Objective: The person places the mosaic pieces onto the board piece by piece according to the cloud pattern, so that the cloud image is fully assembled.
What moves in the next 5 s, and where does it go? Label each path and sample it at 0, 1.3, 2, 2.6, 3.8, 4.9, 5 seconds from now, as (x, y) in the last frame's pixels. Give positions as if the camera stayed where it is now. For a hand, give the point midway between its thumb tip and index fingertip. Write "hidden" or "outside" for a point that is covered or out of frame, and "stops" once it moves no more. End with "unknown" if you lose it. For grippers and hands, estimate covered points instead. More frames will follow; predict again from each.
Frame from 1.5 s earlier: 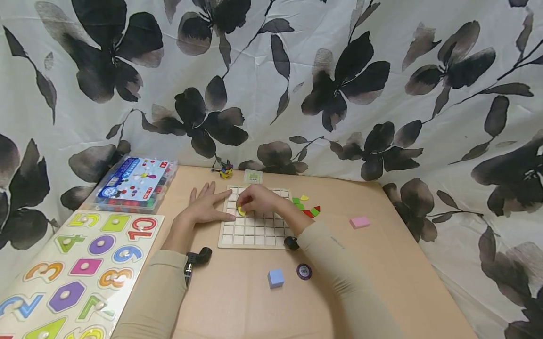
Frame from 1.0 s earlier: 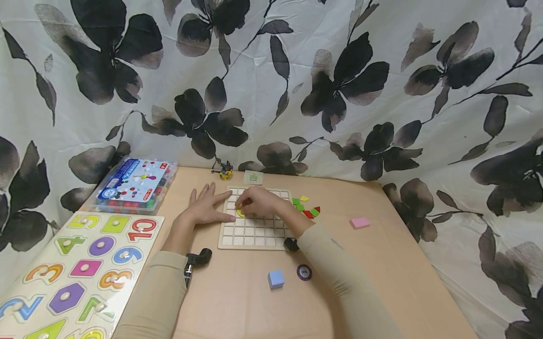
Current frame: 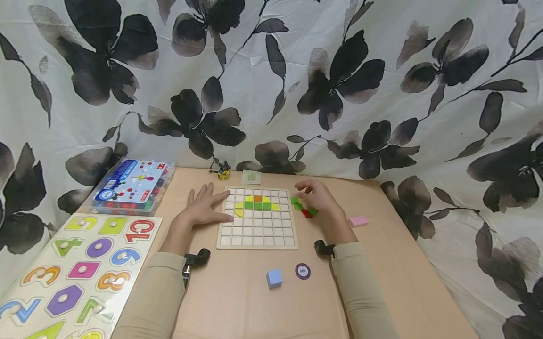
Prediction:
green square piece: (294, 201) (276, 189) (247, 211) stops
green square piece: (298, 207) (298, 207) hidden hidden (296, 208) (283, 192) (275, 194)
right hand: (295, 191) (274, 190) (246, 214) (251, 207) (293, 207) (282, 192) (275, 196)

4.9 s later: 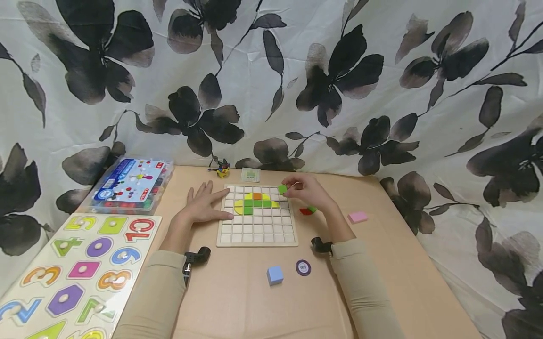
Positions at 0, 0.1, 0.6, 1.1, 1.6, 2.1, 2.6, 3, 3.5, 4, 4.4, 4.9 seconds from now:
green square piece: (283, 189) (274, 192) (256, 208) stops
green square piece: (312, 209) (312, 209) (312, 209) (312, 209) (312, 209) (311, 208) (312, 207) (311, 201) (295, 196) (270, 206) (267, 210) (267, 211)
right hand: (281, 190) (274, 194) (257, 211) (257, 208) (293, 187) (309, 206) (309, 210) (309, 199) (295, 196) (271, 208) (266, 212) (283, 187)

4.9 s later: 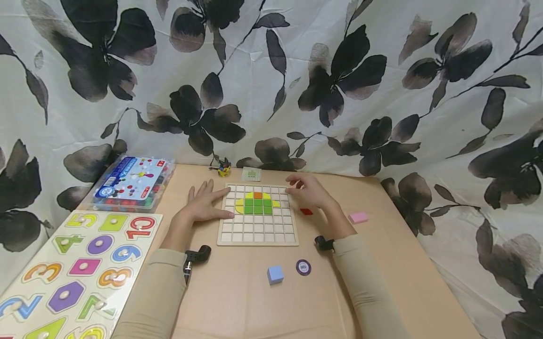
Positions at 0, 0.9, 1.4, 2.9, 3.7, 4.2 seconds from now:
yellow quarter-circle piece: (302, 194) (301, 195) (284, 201) (277, 209) stops
right hand: (284, 187) (299, 195) (283, 200) (274, 208) (319, 200) (317, 206)

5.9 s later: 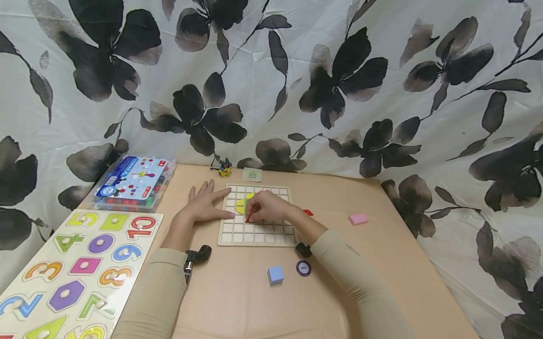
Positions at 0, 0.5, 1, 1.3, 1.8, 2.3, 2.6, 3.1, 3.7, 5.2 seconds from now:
red triangle piece: (306, 211) (306, 211) (306, 211) (306, 211) (305, 211) (303, 210) (298, 204) (274, 203) (258, 219) (259, 220)
right hand: (246, 221) (250, 213) (292, 192) (302, 205) (302, 214) (301, 208) (296, 204) (273, 202) (257, 219) (308, 210)

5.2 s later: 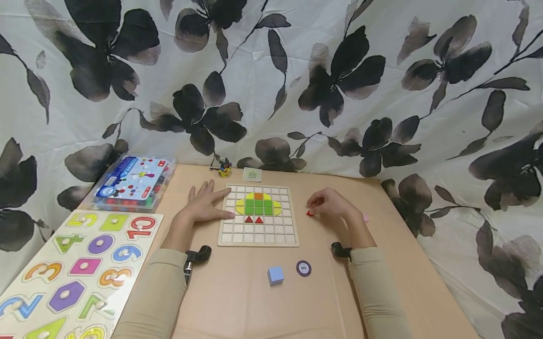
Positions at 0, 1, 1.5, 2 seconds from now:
red triangle piece: (309, 213) (304, 212) (284, 203) hidden
right hand: (308, 210) (304, 211) (284, 204) unknown

